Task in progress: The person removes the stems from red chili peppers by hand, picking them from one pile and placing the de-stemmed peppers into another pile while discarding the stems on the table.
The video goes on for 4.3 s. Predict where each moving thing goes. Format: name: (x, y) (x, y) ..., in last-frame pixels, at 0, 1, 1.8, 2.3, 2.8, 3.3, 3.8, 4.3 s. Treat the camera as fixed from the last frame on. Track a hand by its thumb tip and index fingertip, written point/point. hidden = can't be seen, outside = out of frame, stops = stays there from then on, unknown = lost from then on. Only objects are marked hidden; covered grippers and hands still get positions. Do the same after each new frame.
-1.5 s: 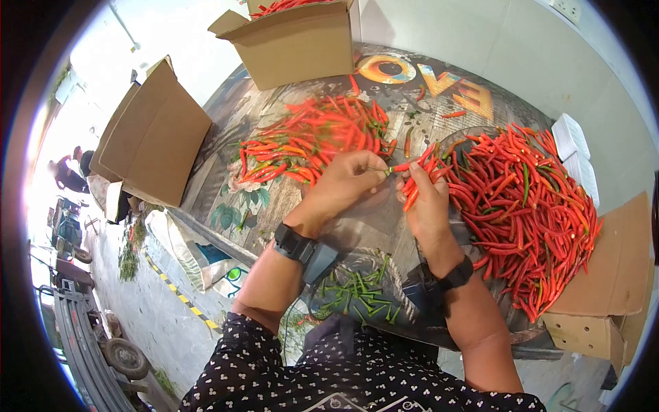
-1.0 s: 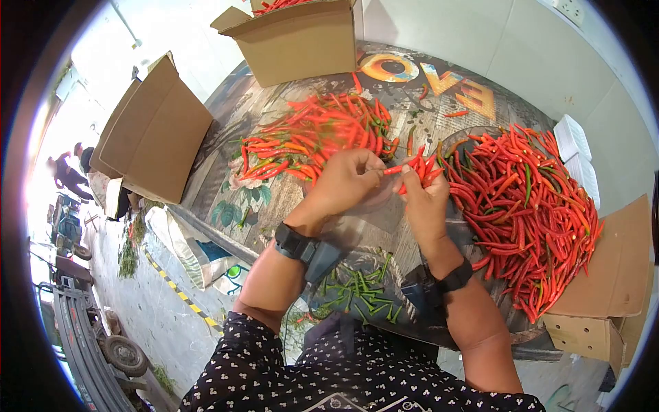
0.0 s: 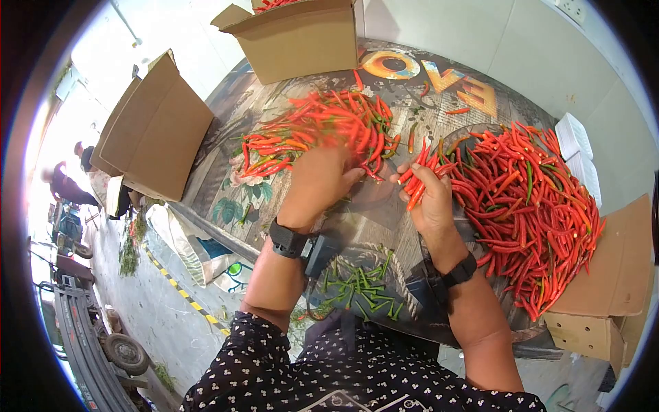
bunch of red chili peppers: (423, 173) (424, 172) (427, 173) (453, 160) hidden hidden hidden hidden
red chili pepper: (371, 172) (396, 166) (408, 164) (431, 162) hidden hidden hidden hidden
red chili pepper: hidden hidden hidden hidden hidden (355, 171) (378, 146) (396, 143)
left hand: (355, 175)/(342, 169) (380, 175)/(376, 175) (389, 186)/(386, 186) (377, 160)/(370, 178) (344, 132)/(341, 150) (346, 138)/(338, 151) (358, 150)/(354, 150) (372, 157)/(369, 161)
right hand: (416, 165)/(412, 161) (409, 161)/(411, 160) (423, 157)/(419, 159) (439, 145)/(432, 158) (565, 149)/(575, 145) (365, 181)/(368, 167) (393, 151)/(391, 146) (400, 145)/(397, 139)

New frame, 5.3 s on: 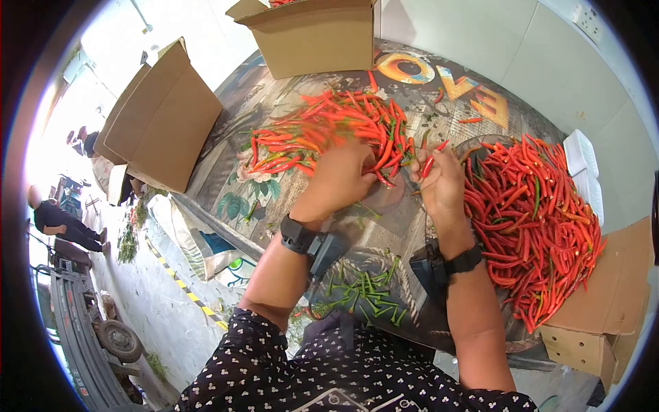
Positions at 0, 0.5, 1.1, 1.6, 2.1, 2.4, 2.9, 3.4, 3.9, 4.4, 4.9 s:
red chili pepper: (429, 163) (416, 162) (428, 155) (423, 162) hidden hidden hidden hidden hidden hidden hidden
orange-red chili pepper: hidden (397, 159) (414, 149) (413, 151) (427, 157) (425, 165) (421, 162) (435, 158) (435, 157) hidden hidden
red chili pepper: hidden hidden hidden hidden hidden (376, 172) (375, 161) (412, 147) (411, 153) (417, 155) (420, 163)
left hand: (371, 175)/(368, 163) (389, 169)/(382, 173) (388, 165)/(383, 168) (387, 168)/(383, 171) (388, 188)/(383, 191) (367, 179)/(360, 172) (380, 159)/(375, 152) (385, 162)/(379, 166) (387, 167)/(382, 171) (398, 181)/(393, 183) (371, 179)/(379, 170)
right hand: (433, 149)/(430, 147) (400, 162)/(396, 152) (416, 151)/(410, 145) (420, 147)/(411, 144) (434, 148)/(427, 150) (435, 147)/(421, 144) (391, 167)/(392, 166) (406, 154)/(406, 155) (404, 154)/(404, 155) (423, 148)/(417, 150) (428, 147)/(417, 154)

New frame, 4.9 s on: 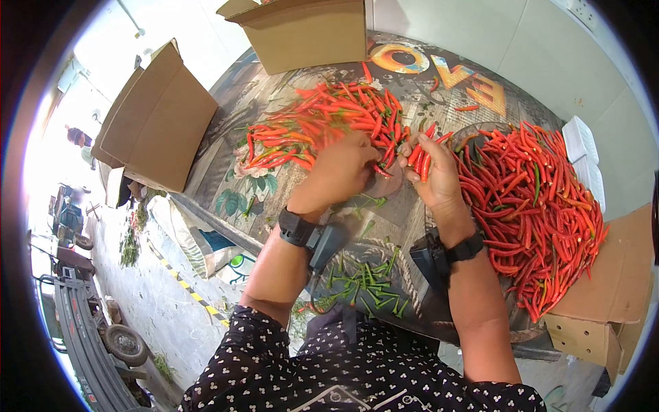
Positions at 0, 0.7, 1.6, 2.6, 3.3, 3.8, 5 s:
red chili pepper: hidden (381, 137) (406, 140) (413, 150) hidden hidden hidden
red chili pepper: hidden hidden hidden hidden (388, 143) (402, 144) (423, 148)
left hand: (368, 170)/(375, 160) (386, 147)/(376, 149) (388, 158)/(383, 160) (382, 171)/(386, 156) (377, 146)/(377, 138) (383, 155)/(380, 153) (371, 153)/(368, 158)
right hand: (424, 135)/(413, 142) (380, 160)/(381, 154) (410, 139)/(402, 137) (414, 140)/(403, 139) (386, 153)/(387, 149) (413, 136)/(411, 140) (435, 136)/(426, 138)

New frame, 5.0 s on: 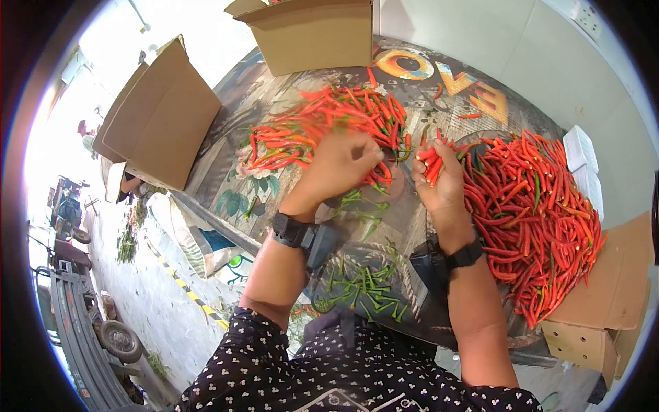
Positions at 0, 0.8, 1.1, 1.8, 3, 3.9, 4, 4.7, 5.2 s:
red chili pepper: hidden (383, 135) (400, 156) (405, 153) (441, 159) hidden hidden hidden hidden
small orange-red chili pepper: hidden hidden hidden hidden (418, 148) (397, 144) (407, 151) hidden hidden
left hand: (375, 158)/(371, 163) (373, 148)/(371, 147) (388, 160)/(387, 162) (386, 163)/(382, 168) (402, 160)/(405, 147) (386, 158)/(383, 149) (392, 162)/(388, 155) (358, 116)/(354, 117) (398, 173)/(393, 173)
right hand: (439, 143)/(429, 145) (422, 146)/(420, 141) (402, 152)/(402, 146) (415, 143)/(413, 148) (449, 138)/(443, 146) (410, 144)/(411, 151) (406, 144)/(407, 154) (506, 147)/(519, 140) (405, 146)/(391, 147)

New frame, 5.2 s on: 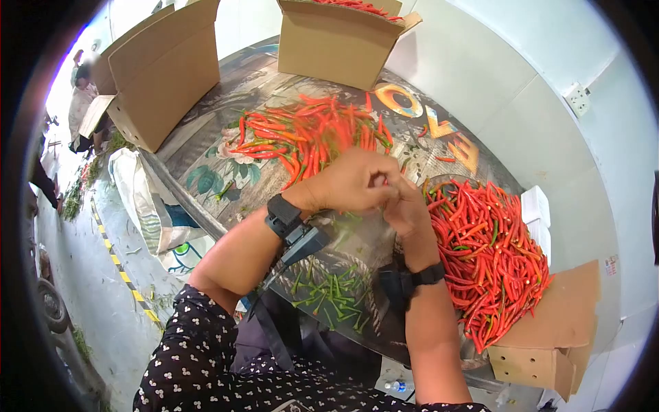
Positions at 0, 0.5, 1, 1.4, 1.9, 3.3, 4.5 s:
red chili pepper: (385, 181) (384, 159) (407, 163) (411, 166) (413, 170) (425, 183) (414, 167)
left hand: (392, 189)/(386, 188) (384, 174)/(379, 175) (385, 165)/(376, 171) (384, 192)/(376, 194) (381, 178)/(375, 182) stops
right hand: (393, 169)/(379, 168) (394, 174)/(391, 167) (393, 171)/(388, 178) (403, 165)/(398, 178) (407, 164)/(400, 178) (425, 178)/(420, 173) (396, 169)/(392, 166)

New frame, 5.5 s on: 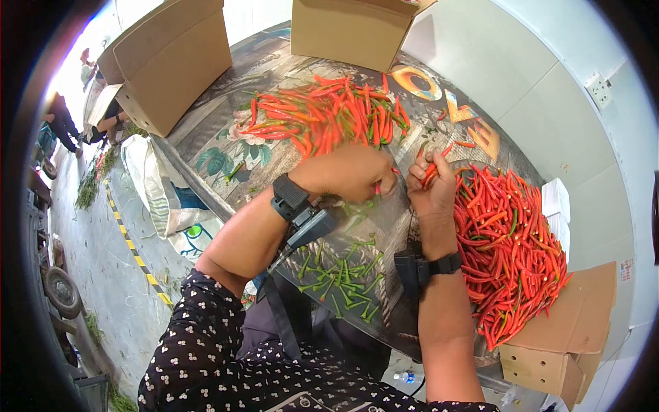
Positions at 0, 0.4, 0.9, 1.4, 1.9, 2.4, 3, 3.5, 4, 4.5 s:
red chili pepper: (429, 175) (416, 177) hidden hidden hidden hidden hidden hidden hidden hidden
red chili pepper: hidden (407, 134) (419, 148) (422, 149) (421, 150) (423, 148) (418, 149) (414, 149) (419, 154) (423, 161)
left hand: (370, 192)/(378, 191) (391, 135)/(389, 127) (395, 149)/(398, 144) (395, 154)/(388, 154) (402, 160)/(401, 161) (402, 179)/(391, 187) (393, 153)/(387, 160) (390, 154)/(387, 159) (391, 158)/(379, 160) (354, 184)/(367, 174)
right hand: (433, 152)/(431, 159) (420, 149)/(413, 159) (420, 149)/(418, 155) (423, 149)/(422, 155) (422, 151)/(414, 153) (422, 149)/(419, 153) (417, 150)/(418, 156) (414, 150)/(416, 156) (423, 150)/(417, 157) (423, 152)/(417, 159)

